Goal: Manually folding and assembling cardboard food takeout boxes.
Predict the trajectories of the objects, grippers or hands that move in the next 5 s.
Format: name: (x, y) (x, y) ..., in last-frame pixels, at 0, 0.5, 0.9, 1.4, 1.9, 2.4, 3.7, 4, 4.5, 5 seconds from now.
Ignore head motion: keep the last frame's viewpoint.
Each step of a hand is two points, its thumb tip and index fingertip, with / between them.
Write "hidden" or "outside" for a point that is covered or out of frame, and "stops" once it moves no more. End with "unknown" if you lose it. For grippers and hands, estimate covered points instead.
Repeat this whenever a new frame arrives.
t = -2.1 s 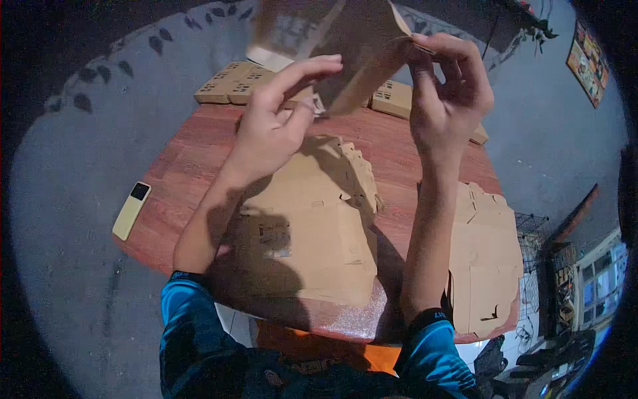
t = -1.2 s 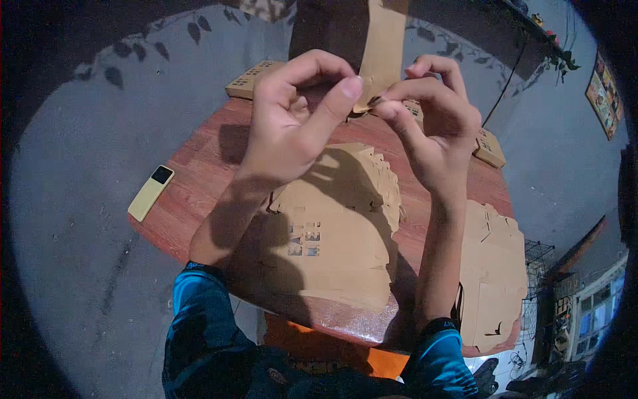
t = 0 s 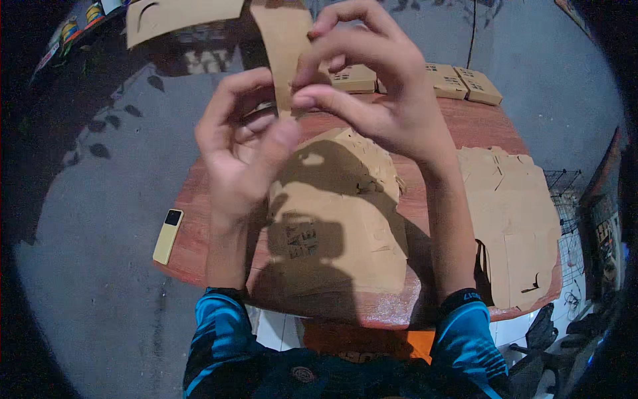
brown cardboard takeout box: (254, 50) (295, 67) (287, 68) (281, 82) (302, 95) (282, 87) (255, 77) (302, 125) (300, 82) (297, 73)
left hand: (291, 117)/(272, 76) (295, 104)/(287, 67) (284, 93)/(284, 57) (271, 91)/(284, 63) (293, 98)/(303, 64) (278, 100)/(288, 67) (263, 108)/(259, 46) (271, 83)/(301, 70) (331, 129)/(314, 101) (340, 131)/(331, 114)
right hand: (311, 96)/(313, 71) (326, 40)/outside (341, 55)/(316, 18) (338, 60)/(296, 45) (346, 65)/(328, 50) (326, 80)/(310, 66) (307, 75)/(292, 47) (331, 75)/(316, 60) (305, 91)/(338, 53) (333, 63)/(364, 14)

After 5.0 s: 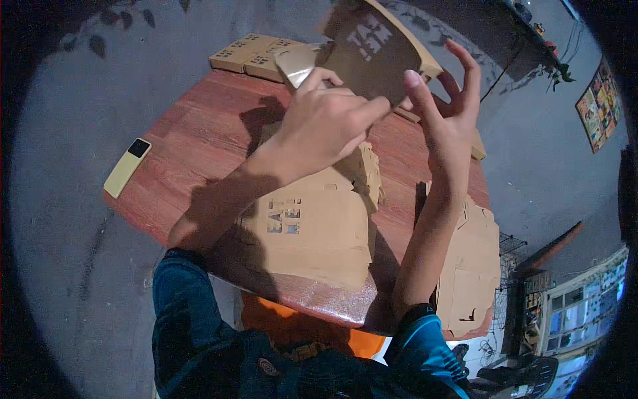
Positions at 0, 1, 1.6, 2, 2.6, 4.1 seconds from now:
brown cardboard takeout box: (361, 62) (376, 108) (390, 79) (377, 43) (377, 38) (377, 68)
left hand: (367, 129)/(369, 111) (299, 132)/(335, 64) (292, 35)/(295, 27) (288, 19)/(296, 15) (300, 30)/outside (335, 64)/(301, 6)
right hand: (406, 74)/(444, 49) (457, 85)/(449, 67) (502, 77)/(501, 50) (437, 81)/(472, 48) (433, 90)/(477, 42) (417, 100)/(441, 65)

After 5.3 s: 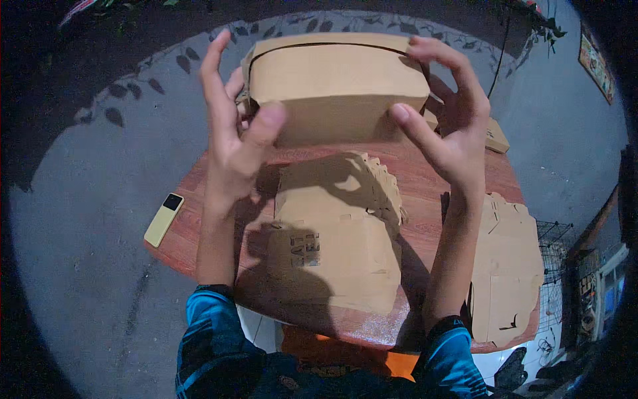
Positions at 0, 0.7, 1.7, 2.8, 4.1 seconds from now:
brown cardboard takeout box: (336, 90) (348, 104) (362, 130) (380, 128) (372, 117)
left hand: (283, 107)/(229, 39) (295, 127)/(253, 51) (341, 136)/(341, 110) (374, 131)/(385, 123) (375, 139)/(376, 118)
right hand: (387, 103)/(409, 48) (393, 138)/(404, 51) (582, 129)/(574, 103) unknown

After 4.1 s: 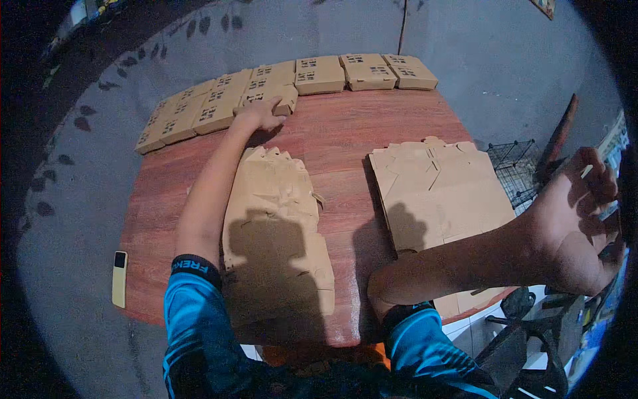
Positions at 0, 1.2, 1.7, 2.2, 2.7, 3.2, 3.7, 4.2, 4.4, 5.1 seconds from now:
die-cut cardboard takeout box blank: (276, 229) (276, 229) (276, 229) (276, 229) (276, 229) (276, 229) (276, 229) (271, 233) (266, 229) (163, 115)
left hand: (281, 121)/(278, 97) (286, 103)/(283, 99) (291, 104)/(290, 101) (291, 107)/(290, 100) (296, 135)/(296, 102) (245, 261)/(251, 173) (283, 303)/(319, 229) (274, 294)/(305, 219) (261, 294)/(294, 220) (51, 186)/(41, 177)
right hand: (617, 232)/(619, 207) (604, 222)/(603, 196) (597, 215)/(592, 187) (594, 215)/(587, 187) (601, 213)/(593, 182) (615, 195)/(608, 163) unknown

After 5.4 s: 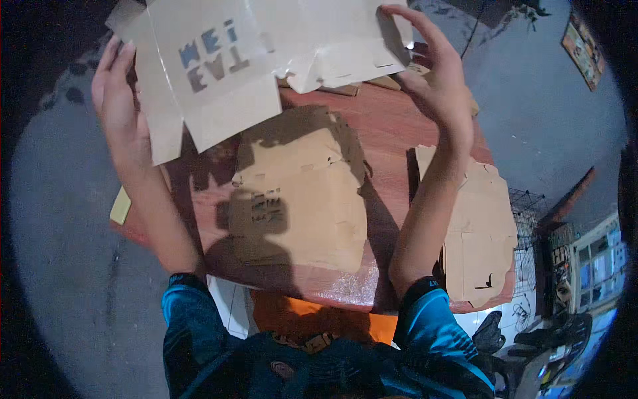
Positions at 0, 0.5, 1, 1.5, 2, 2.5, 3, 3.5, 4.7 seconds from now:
die-cut cardboard takeout box blank: (274, 52) (312, 54) (301, 135) (282, 132) (288, 134) (300, 156) (296, 160) (304, 179) (294, 161)
left hand: (128, 45)/(123, 34) (287, 128)/(294, 79) (311, 86)/(305, 60) (287, 49)/(298, 51) (290, 48)/(303, 51) (286, 41)/(300, 50) (283, 39)/(294, 50) (290, 49)/(299, 56) (255, 32)/(282, 33)
right hand: (385, 56)/(384, 13) (380, 63)/(395, 41) (338, 55)/(332, 13) (337, 57)/(318, 37) (326, 58)/(317, 43) (307, 48)/(313, 32) (313, 50)/(310, 41) (320, 62)/(315, 47) (324, 58)/(302, 35)

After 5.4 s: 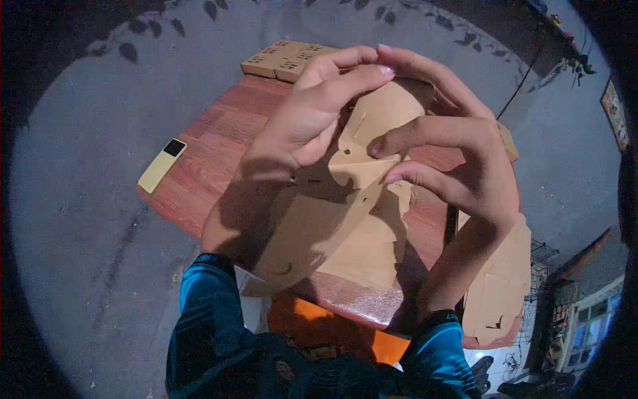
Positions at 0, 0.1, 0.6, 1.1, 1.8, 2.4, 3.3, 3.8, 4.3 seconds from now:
die-cut cardboard takeout box blank: (344, 180) (346, 178) (367, 173) (364, 172) (347, 154) (355, 122) (355, 122) (355, 120) (379, 117)
left hand: (386, 71)/(395, 64) (388, 74)/(392, 63) (365, 48)/(388, 39) (405, 72)/(398, 37) (392, 74)/(395, 49) (361, 48)/(369, 41) (315, 28)/(318, 31) (330, 28)/(332, 31) (396, 87)/(399, 58)
right hand: (389, 187)/(387, 149) (396, 182)/(391, 148) (415, 121)/(419, 68) (409, 128)/(423, 58) (430, 75)/(427, 57) (385, 87)/(384, 47) (382, 136)/(373, 89) (377, 145)/(373, 106) (408, 119)/(419, 99)

